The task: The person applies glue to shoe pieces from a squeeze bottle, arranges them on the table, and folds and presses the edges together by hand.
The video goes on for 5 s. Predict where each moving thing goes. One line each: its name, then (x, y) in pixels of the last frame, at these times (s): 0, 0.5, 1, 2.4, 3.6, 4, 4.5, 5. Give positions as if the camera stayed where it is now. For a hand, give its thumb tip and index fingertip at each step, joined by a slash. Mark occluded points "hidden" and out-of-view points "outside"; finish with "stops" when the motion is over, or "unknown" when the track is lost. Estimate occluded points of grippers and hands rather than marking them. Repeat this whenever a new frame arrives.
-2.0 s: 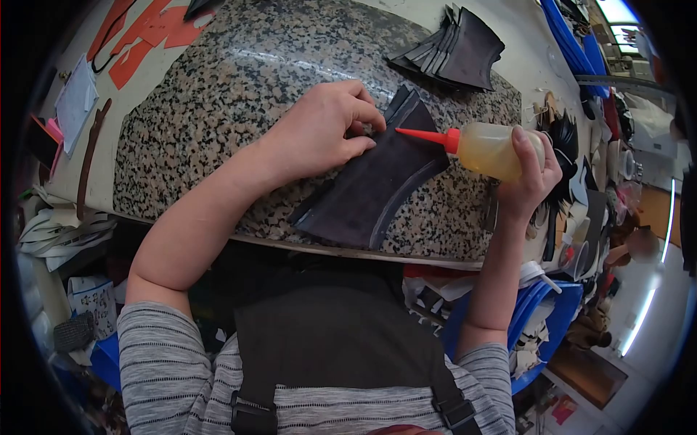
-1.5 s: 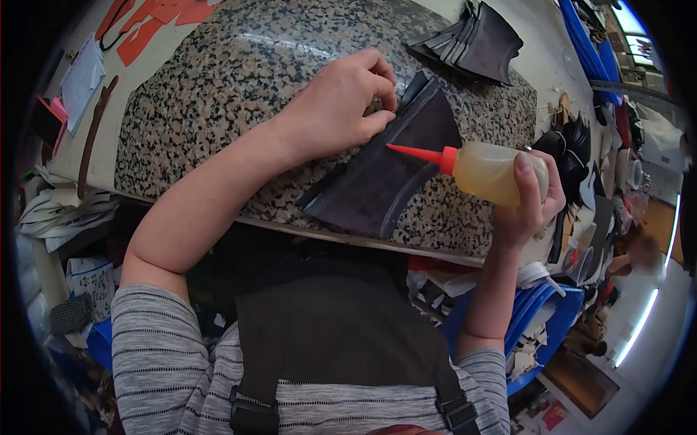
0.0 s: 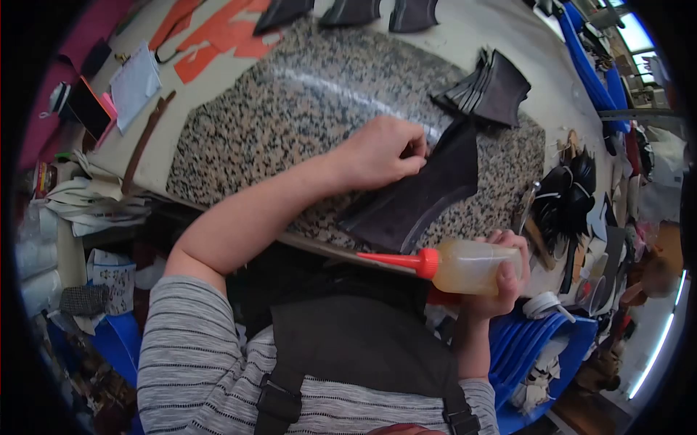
glue squeeze bottle with red nozzle: (468, 268) (492, 250) (492, 247) (538, 259) (511, 183) (556, 262) (531, 264) (529, 245)
dark curved leather shoe piece: (419, 196) (462, 32) (468, 31) stops
dark curved leather shoe piece: (499, 92) (499, 92) (499, 92) (530, 104) (570, 9) (432, 162) (429, 188) (425, 192)
left hand: (421, 161)/(414, 153) outside (498, 96)/(475, 78) (519, 139)/(518, 118) outside (420, 164)/(415, 150) (412, 181)/(428, 159) (407, 182)/(429, 159)
right hand: (506, 267)/(498, 245) (526, 252)/(512, 229) (526, 247)/(508, 226) (567, 260)/(554, 242) (537, 159)/(510, 140) (587, 255)/(570, 235) (557, 269)/(564, 256) (554, 246)/(559, 246)

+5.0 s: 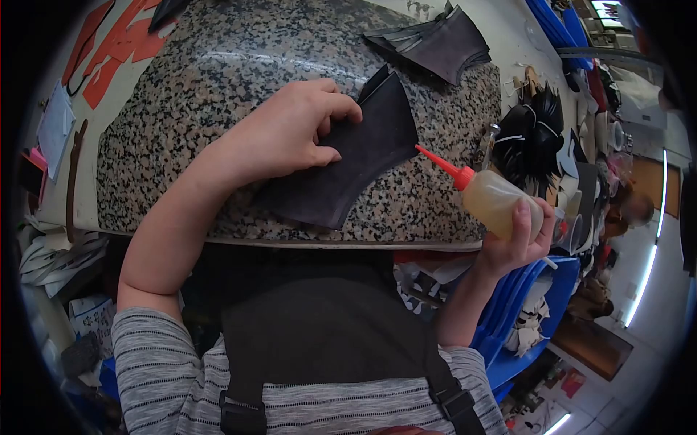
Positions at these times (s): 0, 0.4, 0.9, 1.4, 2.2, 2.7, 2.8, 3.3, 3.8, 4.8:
glue squeeze bottle with red nozzle: (495, 201) (477, 194) (462, 199) (457, 198) (452, 235) (489, 122) (484, 120) (470, 126) (458, 140) (396, 197)
dark curved leather shoe piece: (357, 158) (351, 159) (346, 159) (341, 159) (342, 160) (341, 156) (339, 155) (339, 157) (333, 160) (325, 160)
left hand: (333, 151)/(354, 119) (332, 150)/(352, 119) (332, 150)/(354, 119) (332, 149)/(352, 118) (333, 151)/(351, 119) (326, 123)/(342, 113) (326, 123)/(342, 113) (324, 125)/(339, 114) (326, 123)/(339, 112) (324, 115)/(337, 99)
right hand: (526, 202)/(532, 199) (511, 187)/(512, 186) (501, 186)/(503, 182) (490, 181)/(497, 176) (496, 231)/(491, 198) (525, 112)/(528, 111) (518, 105)/(522, 105) (501, 107)/(506, 111) (492, 117)/(495, 121) (431, 179)/(443, 176)

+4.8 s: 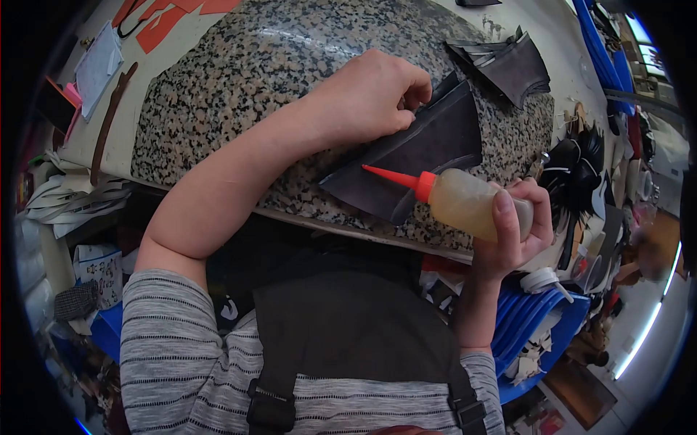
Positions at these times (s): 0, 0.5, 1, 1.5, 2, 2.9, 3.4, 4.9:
glue squeeze bottle with red nozzle: (466, 202) (465, 224) (537, 152) (519, 174) (530, 206) (551, 224) (546, 224) (509, 147)
dark curved leather shoe piece: (414, 152) (417, 152) (434, 157) (434, 159) (438, 166) hidden hidden hidden
dark curved leather shoe piece: (516, 71) (516, 71) (516, 71) (516, 71) (516, 71) (516, 71) (516, 71) outside
right hand: (503, 192)/(510, 191) (514, 225)/(513, 210) (567, 144)/(567, 151) (551, 166)/(552, 171) (563, 204)/(560, 200) (581, 228)/(578, 219) (576, 221)/(573, 209) (527, 122)/(513, 109)

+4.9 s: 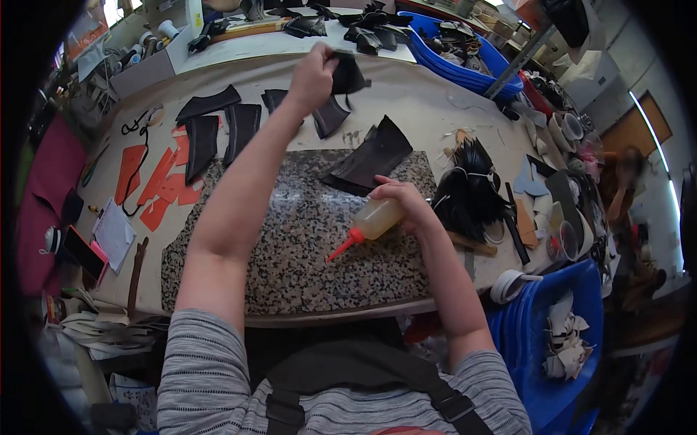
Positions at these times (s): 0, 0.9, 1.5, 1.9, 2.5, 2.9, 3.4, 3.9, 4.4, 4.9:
glue squeeze bottle with red nozzle: (379, 216) (438, 280) (432, 255) (411, 229) (403, 225) (415, 222) (404, 221) (391, 228) (376, 233) (367, 244)
dark curved leather shoe piece: (346, 74) (316, 230) (322, 223) (316, 226) (309, 231) (319, 223) (317, 227) (303, 240) (311, 240) (316, 238)
left hand: (335, 59)/(332, 57) (309, 292)/(313, 278) (323, 260)/(319, 257) (310, 261)/(304, 250) (297, 273)/(288, 266) (324, 260)/(320, 257) (311, 254)/(308, 253) (281, 332)/(272, 320) (300, 223)/(297, 213) (305, 227)/(302, 216)
right hand: (378, 194)/(371, 191) (457, 258)/(452, 250) (452, 232)/(450, 229) (425, 213)/(435, 213) (416, 205)/(425, 207) (432, 203)/(436, 204) (417, 203)/(424, 205) (403, 205)/(409, 207) (381, 211)/(391, 212) (370, 223)/(383, 220)

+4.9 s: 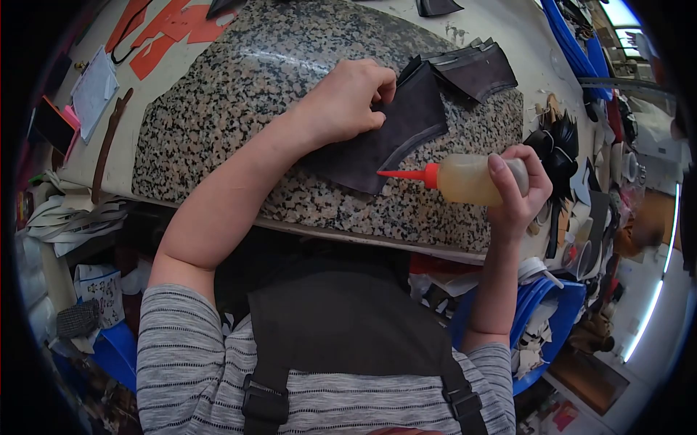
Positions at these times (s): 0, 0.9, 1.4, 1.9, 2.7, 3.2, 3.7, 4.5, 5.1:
glue squeeze bottle with red nozzle: (470, 179) (507, 134) (492, 129) (476, 148) (437, 188) (404, 222) (514, 221) (500, 228) (500, 187)
dark curved leather shoe piece: (387, 133) (383, 157) (382, 157) (379, 159) (386, 157) (388, 154) outside outside outside
dark curved leather shoe piece: (484, 73) (484, 73) (484, 73) (484, 73) (484, 73) (484, 73) (484, 73) (490, 73) (451, 80)
left hand: (378, 112)/(381, 96) (377, 123)/(385, 111) (375, 114)/(381, 107) (377, 110)/(376, 106) (379, 120)/(372, 112) (380, 119)/(374, 114) outside (479, 88)/(474, 59) (486, 82)/(482, 82)
right hand: (493, 157)/(502, 160) (538, 118)/(538, 128) (520, 107)/(521, 114) (506, 127)/(507, 132) (465, 167)/(473, 171) (435, 205)/(442, 200) (554, 212)/(540, 203) (528, 213)/(524, 206) (520, 166)/(514, 159)

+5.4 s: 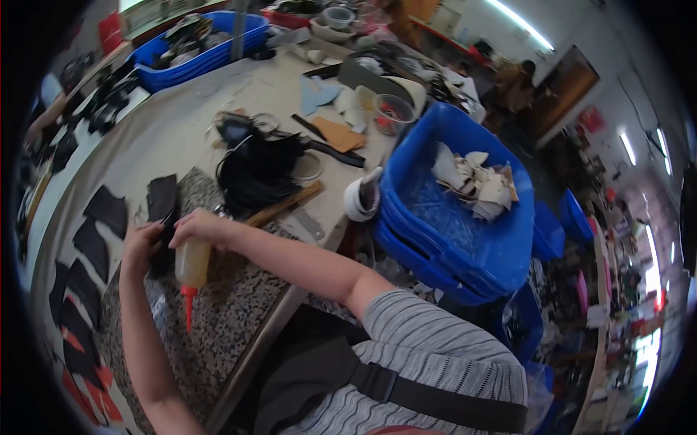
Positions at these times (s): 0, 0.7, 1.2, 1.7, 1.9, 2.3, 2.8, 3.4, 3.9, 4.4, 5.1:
glue squeeze bottle with red nozzle: (193, 261) (202, 265) (249, 281) (245, 269) (245, 264) (237, 271) (225, 291) (220, 318) (205, 280) (191, 244) (199, 285)
dark curved leather shoe piece: (163, 248) (91, 216) (188, 319) (196, 321) (195, 322) (195, 323) (196, 323) (198, 325) (195, 335) (194, 333) (199, 337)
left hand: (160, 225)/(163, 221) (92, 254)/(93, 246) (184, 328)/(168, 313) (192, 336)/(179, 316) (192, 337)/(179, 317) (193, 337)/(178, 318) (192, 337)/(177, 319) (191, 333)/(178, 319) (169, 327)/(165, 318) (172, 329)/(168, 320) (175, 334)/(174, 324)
right hand: (176, 246)/(175, 243) (179, 246)/(181, 251) (243, 257)/(250, 248) (239, 248)/(248, 243) (237, 244)/(248, 239) (227, 246)/(237, 245) (211, 270)/(222, 264) (205, 301)/(215, 292) (188, 254)/(199, 250) (176, 220)/(185, 219) (182, 262)/(194, 260)

